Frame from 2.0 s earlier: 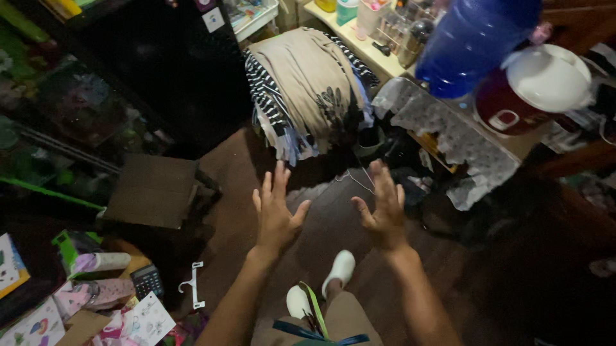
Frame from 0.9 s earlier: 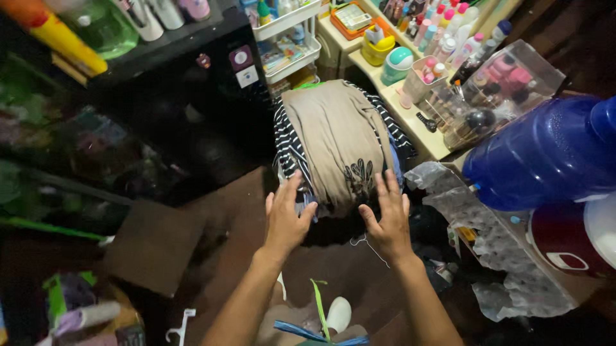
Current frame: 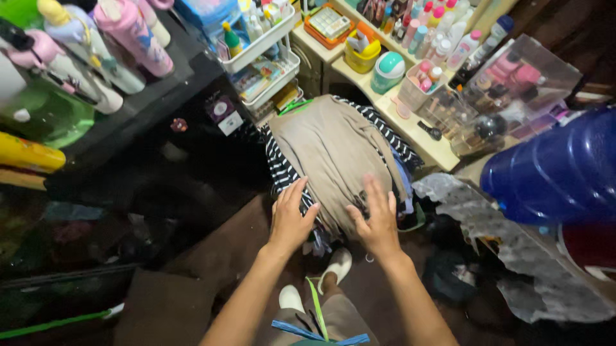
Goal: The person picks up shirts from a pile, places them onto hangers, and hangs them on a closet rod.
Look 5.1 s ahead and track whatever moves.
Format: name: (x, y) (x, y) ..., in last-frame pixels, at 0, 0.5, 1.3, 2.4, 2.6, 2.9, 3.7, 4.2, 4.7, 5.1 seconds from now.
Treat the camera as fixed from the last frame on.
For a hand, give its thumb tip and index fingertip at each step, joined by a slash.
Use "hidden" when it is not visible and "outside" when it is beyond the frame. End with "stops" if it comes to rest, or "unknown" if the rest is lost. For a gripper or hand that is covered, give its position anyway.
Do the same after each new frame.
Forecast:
beige long-sleeved shirt: (332, 161) (332, 161) (330, 160) (357, 166) (357, 176) (347, 182) (336, 191) (308, 210) (319, 233) (321, 258)
green plastic hanger: (294, 107) (294, 107) (294, 107) (312, 146) (312, 151) (304, 141) (341, 132) (329, 145) (358, 172) (346, 160)
left hand: (318, 205)/(306, 179) (313, 165)/(307, 154) (303, 167)/(291, 172) (328, 191)/(333, 197) (317, 182)/(323, 187) (310, 166)/(311, 167) (289, 166)/(287, 167) (235, 187)/(234, 189) (247, 253)/(242, 249) (238, 340)/(237, 334)
right hand: (350, 207)/(373, 174) (364, 165)/(382, 127) (332, 165)/(338, 138) (350, 186)/(353, 169) (354, 199)/(352, 179) (362, 223)/(359, 201) (359, 121)/(361, 117) (336, 167)/(339, 168) (376, 224)/(380, 220) (434, 313)/(443, 295)

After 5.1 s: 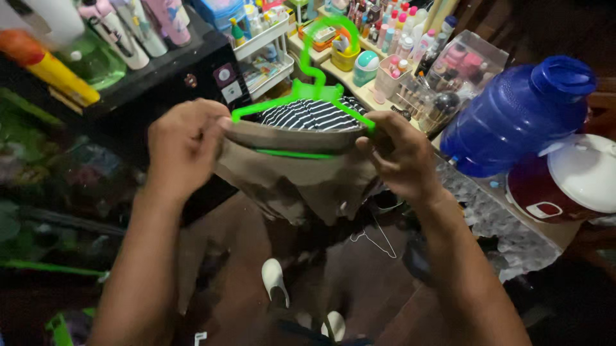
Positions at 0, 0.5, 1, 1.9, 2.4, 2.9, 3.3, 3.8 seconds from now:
beige long-sleeved shirt: (296, 173) (297, 215) (284, 284) (390, 337) outside (435, 306) outside (450, 325)
green plastic hanger: (317, 92) (273, 107) (296, 195) (448, 237) (536, 317) outside (582, 305) outside
left hand: (224, 122)/(223, 118) (194, 164)/(192, 163) (210, 229)/(210, 228) (304, 276)/(313, 267) (360, 297)/(369, 288) (313, 283)/(321, 264) (384, 278)/(380, 268) (322, 294)/(321, 277)
right hand: (363, 144)/(366, 123) (425, 170)/(422, 170) (396, 257)/(388, 236) (518, 313)/(517, 302) (559, 334)/(554, 325) outside outside outside

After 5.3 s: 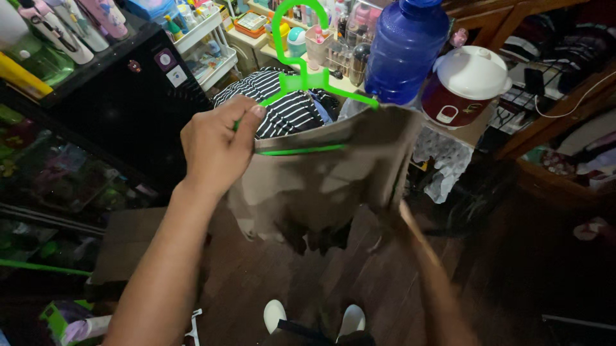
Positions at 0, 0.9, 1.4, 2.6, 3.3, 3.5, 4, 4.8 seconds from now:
beige long-sleeved shirt: (318, 183) (322, 175) (329, 185) (335, 163) (362, 175) (376, 192) (410, 130) (386, 120)
green plastic hanger: (304, 83) (288, 57) (357, 103) (374, 73) (428, 70) (409, 91) (409, 58) (379, 38)
left hand: (260, 107)/(259, 110) (243, 89)/(243, 93) (310, 120)/(302, 119) (275, 148)/(271, 108) (285, 178)/(281, 133) (349, 173)/(345, 135) (407, 138)/(408, 141) (375, 124)/(390, 119)
right hand: (382, 207)/(394, 182) (390, 210)/(390, 209) (372, 143)/(390, 101) (382, 81)/(397, 87) (437, 77)/(450, 93) (418, 88)/(438, 93) (398, 160)/(405, 137) (397, 103)/(394, 85)

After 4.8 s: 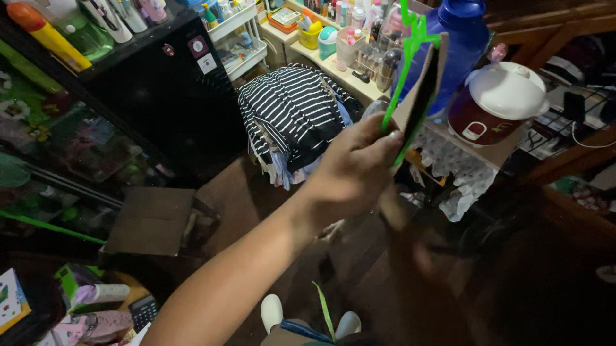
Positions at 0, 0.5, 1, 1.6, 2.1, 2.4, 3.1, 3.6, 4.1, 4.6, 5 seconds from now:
beige long-sleeved shirt: (409, 130) (359, 187) (360, 129) (388, 154) (398, 171) (397, 164) (381, 187) (374, 177) (380, 166) (423, 153) (409, 217)
green plastic hanger: (414, 44) (382, 58) (423, 64) (492, 33) (497, 54) (523, 57) (474, 91) (473, 75) (491, 70) (522, 117) (506, 170)
left hand: (397, 133)/(414, 129) (368, 146)/(368, 137) (374, 152)/(363, 108) (348, 208)/(343, 191) (387, 142)/(386, 121) (346, 146)/(343, 136) (347, 142)/(350, 128) (315, 127)/(303, 110) (365, 199)/(363, 184) (434, 198)/(427, 173) (421, 188)/(408, 187)
right hand: (423, 114)/(423, 94) (371, 116)/(361, 114) (406, 131)/(391, 89) (466, 113)/(446, 53) (479, 148)/(455, 71) (506, 161)/(473, 85) (467, 166)/(441, 112) (459, 159)/(431, 102) (456, 161)/(438, 99) (461, 146)/(466, 139) (439, 179)/(458, 167)

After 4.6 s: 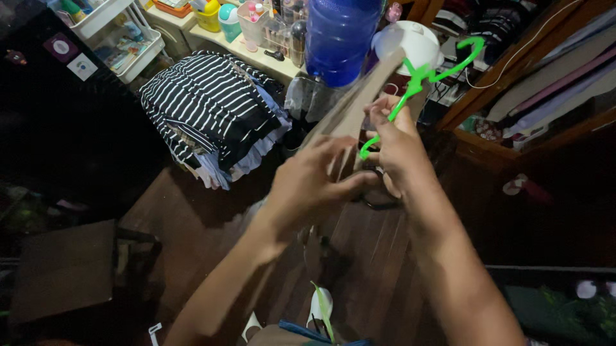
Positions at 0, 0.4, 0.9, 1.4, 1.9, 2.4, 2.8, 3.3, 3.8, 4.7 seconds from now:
beige long-sleeved shirt: (337, 130) (339, 196) (366, 244) outside outside outside outside outside outside hidden
green plastic hanger: (416, 77) (413, 131) (449, 212) (591, 313) outside outside outside outside outside hidden
left hand: (355, 174)/(344, 149) (342, 166)/(330, 168) (353, 192)/(346, 191) (484, 289)/(481, 283) outside outside outside outside outside unknown
right hand: (371, 116)/(374, 107) (358, 152)/(373, 136) (478, 231)/(484, 221) outside outside outside outside outside outside unknown

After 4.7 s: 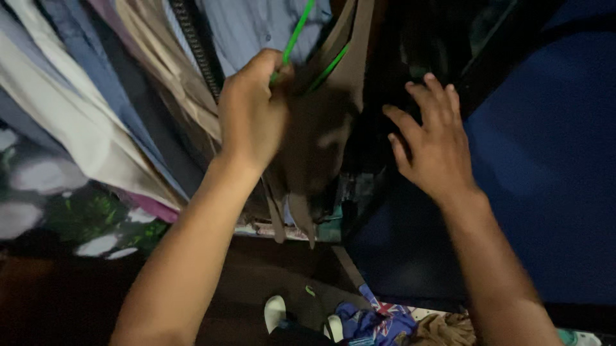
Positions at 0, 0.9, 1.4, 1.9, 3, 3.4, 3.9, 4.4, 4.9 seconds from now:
beige long-sleeved shirt: (318, 125) (316, 74) (316, 75) (317, 77) (263, 78) (277, 77) (267, 29) (260, 53) (238, 41)
black belt with metal eyelets: (197, 53) (197, 53) (197, 53) (197, 53) (197, 53) (197, 53) (244, 35) (285, 58) (257, 38)
left hand: (278, 79)/(287, 67) outside unknown
right hand: (391, 135)/(387, 109) (392, 132)/(387, 107) (392, 127)/(389, 108) (370, 115)/(382, 92) outside outside outside outside/(275, 1) outside

